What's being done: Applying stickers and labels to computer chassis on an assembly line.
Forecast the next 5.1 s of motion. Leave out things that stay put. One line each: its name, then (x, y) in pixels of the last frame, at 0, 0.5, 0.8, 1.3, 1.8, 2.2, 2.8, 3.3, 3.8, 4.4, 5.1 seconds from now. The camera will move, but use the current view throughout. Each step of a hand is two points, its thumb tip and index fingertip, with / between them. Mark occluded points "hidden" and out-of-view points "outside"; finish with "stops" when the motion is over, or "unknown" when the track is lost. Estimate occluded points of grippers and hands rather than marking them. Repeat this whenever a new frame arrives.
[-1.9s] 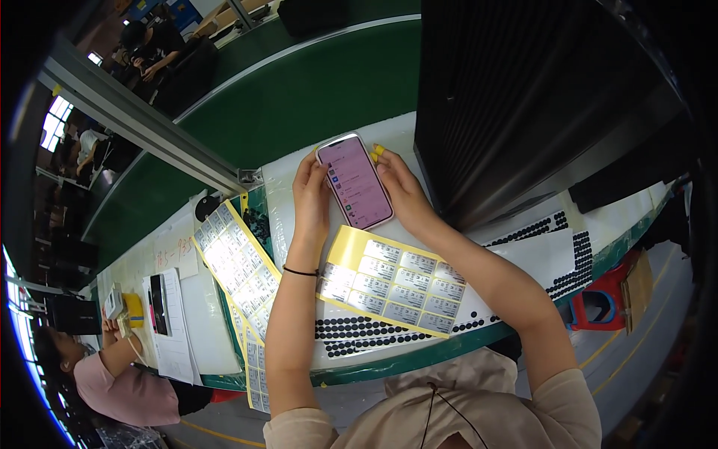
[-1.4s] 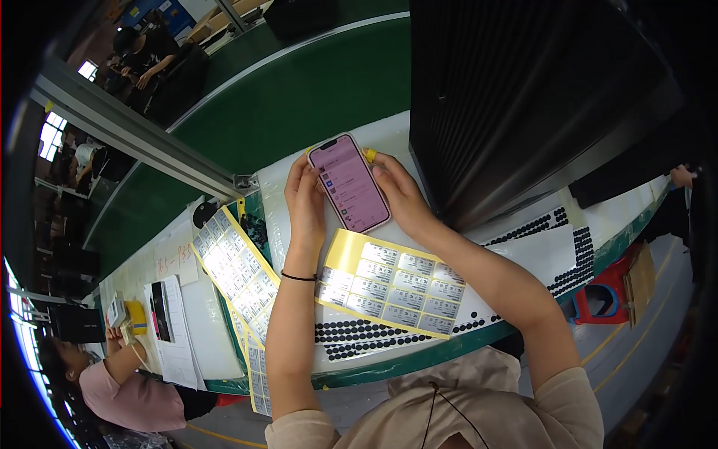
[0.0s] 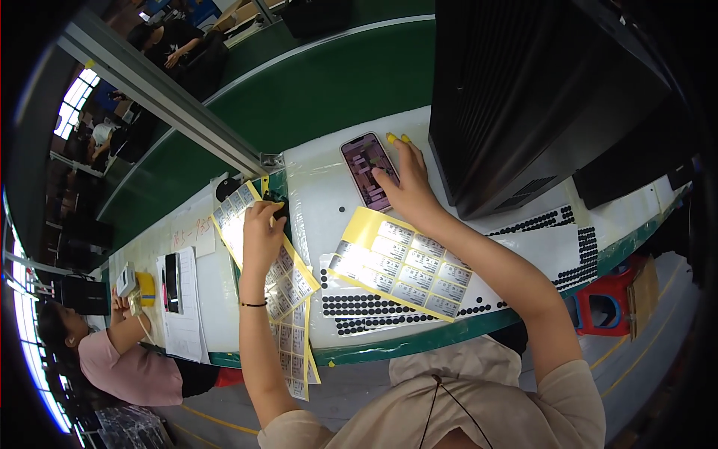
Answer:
smartphone in pink case: (370, 172) (373, 172) (373, 172) (373, 172) (373, 172) (373, 172) (373, 172) (370, 172) (374, 172) (371, 173) (415, 194)
left hand: (279, 219)/(278, 207) (279, 202)/(277, 194) (281, 199)/(281, 189) (278, 196)/(273, 187) (281, 203)/(276, 194) (289, 196)/(285, 189) (427, 240)/(429, 234) (324, 169)/(323, 167) (331, 166)/(330, 163) (334, 164)/(334, 163) (420, 231)/(414, 213)
right hand: (375, 174)/(394, 141) (389, 204)/(391, 168) (404, 222)/(405, 188) (413, 235)/(411, 203) (416, 248)/(413, 217) (425, 243)/(418, 226) (443, 248)/(450, 239) (383, 168)/(387, 157) (377, 146)/(386, 149) (383, 146)/(385, 147) (453, 227)/(435, 232)

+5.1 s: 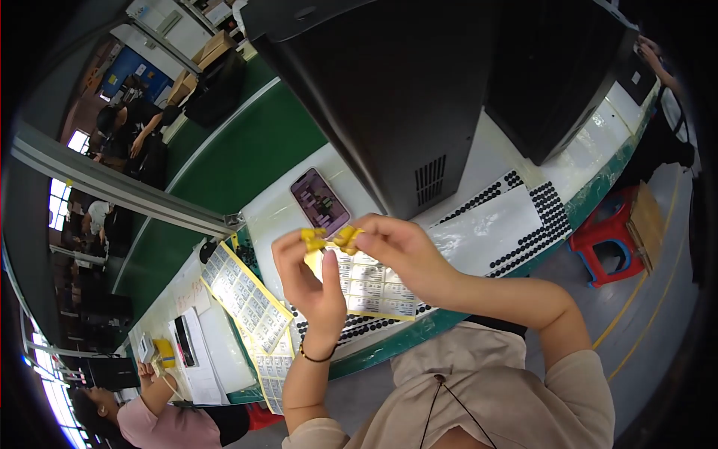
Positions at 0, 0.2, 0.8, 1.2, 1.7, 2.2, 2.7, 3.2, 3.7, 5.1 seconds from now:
small black round sticker: hidden (415, 248) (505, 210) (531, 196) (540, 186) (596, 122) (597, 99) (597, 100) (598, 99) hidden
small black round sticker: hidden (408, 273) (499, 217) (523, 202) (535, 194) (539, 185) (528, 192) (527, 179) (533, 156) hidden
left hand: (331, 251)/(319, 238) (407, 270)/(398, 263) (492, 217)/(498, 207) (519, 207)/(521, 193) (526, 194)/(537, 184) (528, 186)/(542, 174) (516, 195)/(529, 182) (521, 183)/(525, 170) (530, 162)/(527, 153) (499, 90)/(497, 88)
right hand: (355, 240)/(344, 248) (421, 236)/(394, 243) (513, 210)/(498, 213) (537, 201)/(522, 202) (545, 190)/(535, 193) (593, 130)/(594, 129) (597, 105)/(603, 108) (599, 107)/(601, 104) (601, 105)/(605, 104) (591, 111)/(590, 101)

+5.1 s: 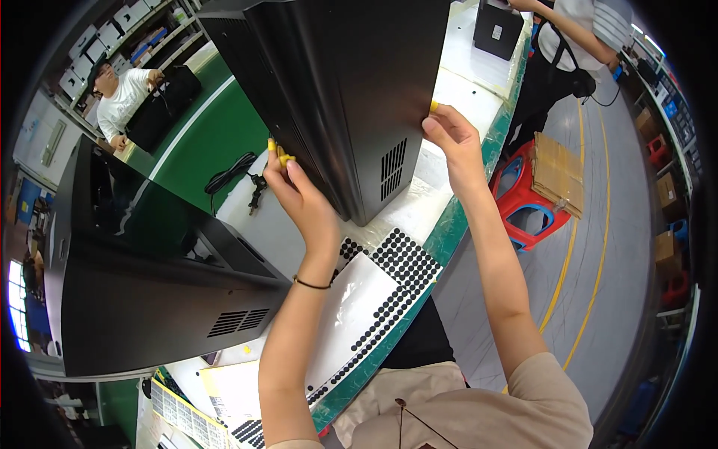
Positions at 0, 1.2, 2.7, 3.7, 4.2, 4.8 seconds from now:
black computer chassis: (342, 101) (276, 80) (323, 102) (327, 105) (332, 109) (346, 94)
small black round sticker: hidden (477, 166) (402, 150) (400, 143) hidden hidden
left hand: (291, 165)/(291, 160) (468, 64)/(474, 20) outside outside outside outside
right hand: (422, 122)/(421, 108) (477, 175)/(484, 171) (406, 156)/(414, 152) (402, 156)/(402, 145) stops

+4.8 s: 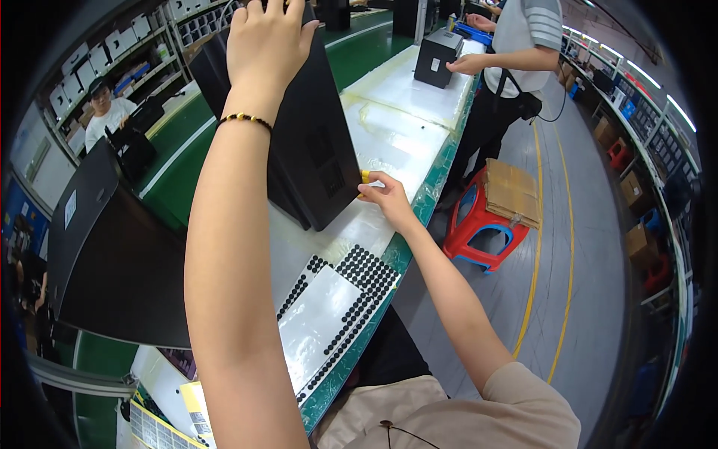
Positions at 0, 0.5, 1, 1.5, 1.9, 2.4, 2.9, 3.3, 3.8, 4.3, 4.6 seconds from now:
black computer chassis: (123, 264) (123, 264) (123, 264) (123, 264) (123, 264) (123, 264) (123, 264) (123, 264) (123, 264) (123, 264) (161, 248)
black computer chassis: (309, 129) (315, 180) stops
left hand: (304, 22)/(289, 5) (366, 56)/(367, 35) (202, 380)/(195, 371) (200, 374)/(174, 368) stops
right hand: (358, 189)/(357, 178) (360, 184)/(369, 166) (306, 291)/(303, 270) (283, 356)/(275, 342) (282, 354)/(274, 340) (283, 356)/(274, 342) (284, 359)/(275, 347) (284, 359)/(277, 351) (280, 364)/(272, 357) (187, 385)/(163, 349) (163, 329)/(162, 309)

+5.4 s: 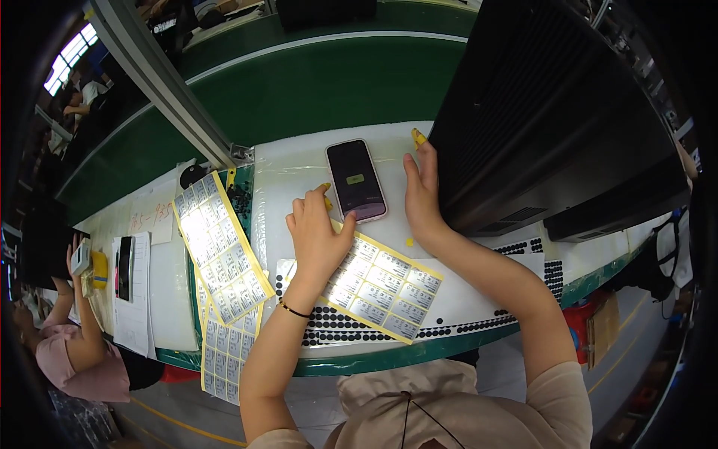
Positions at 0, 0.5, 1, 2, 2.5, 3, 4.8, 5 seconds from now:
black computer chassis: (544, 123) (568, 132) (570, 134) (567, 128) (567, 128) (567, 128) (566, 114) (593, 116)
left hand: (351, 218)/(328, 188) (350, 217)/(327, 188) (349, 218)/(326, 187) (329, 214)/(312, 186) (328, 220)/(312, 184) (326, 212)/(309, 186) (524, 191)/(497, 121) (551, 173)/(535, 122)
right hand: (409, 159)/(415, 142) (443, 165)/(443, 149) (455, 175)/(450, 163) (452, 183)/(444, 176) (437, 188)/(434, 176) (373, 196)/(373, 174) (660, 118)/(654, 102) (662, 120)/(661, 107)

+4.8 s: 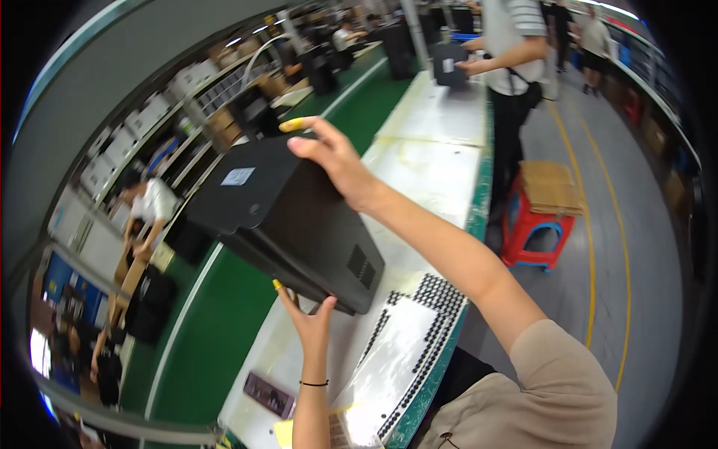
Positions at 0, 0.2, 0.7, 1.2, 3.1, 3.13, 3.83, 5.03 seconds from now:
smartphone in pink case: (269, 395) (269, 395) (269, 395) (271, 394) (246, 421) stops
yellow sheet of silver labels: (337, 429) (337, 429) (337, 429) (337, 429) (299, 445) (295, 446) (338, 389) (366, 396)
black computer chassis: (294, 224) (314, 181) (333, 164) (332, 175) stops
left hand: (338, 296)/(282, 280) (343, 256)/(302, 240) (261, 372)/(228, 366) (274, 387)/(235, 387) outside outside (289, 392)/(283, 385) (304, 393)/(313, 388)
right hand: (295, 145)/(289, 131) (316, 115)/(311, 101) (332, 101)/(342, 91) (362, 167)/(380, 127) (328, 331)/(323, 326) (328, 331)/(323, 327) (299, 379)/(288, 374) (312, 387)/(307, 382)

